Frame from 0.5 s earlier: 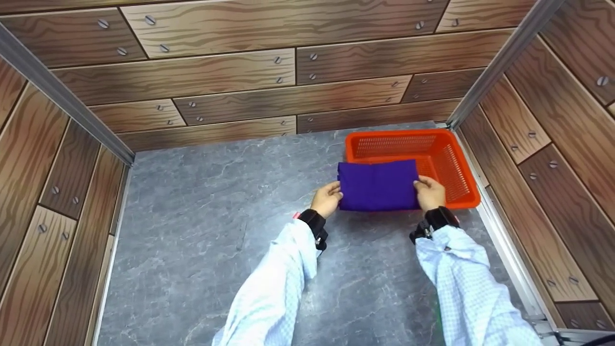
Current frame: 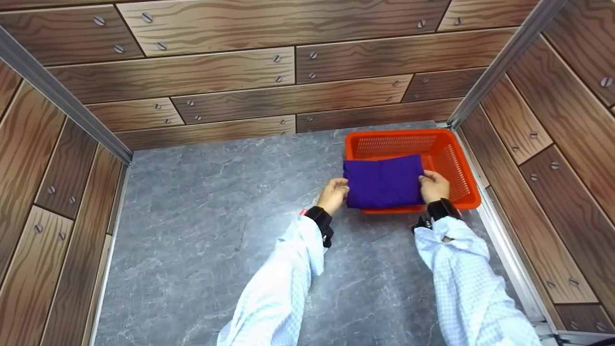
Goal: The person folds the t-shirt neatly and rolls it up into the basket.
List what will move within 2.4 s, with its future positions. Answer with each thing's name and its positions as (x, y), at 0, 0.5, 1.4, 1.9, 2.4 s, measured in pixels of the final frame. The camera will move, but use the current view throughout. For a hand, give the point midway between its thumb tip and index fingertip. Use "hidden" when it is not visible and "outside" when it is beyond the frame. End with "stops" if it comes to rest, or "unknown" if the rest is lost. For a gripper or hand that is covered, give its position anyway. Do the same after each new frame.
left hand: (356, 189) (367, 186) (376, 188) (380, 193) unknown
right hand: (427, 179) (432, 177) (425, 180) (416, 187) unknown

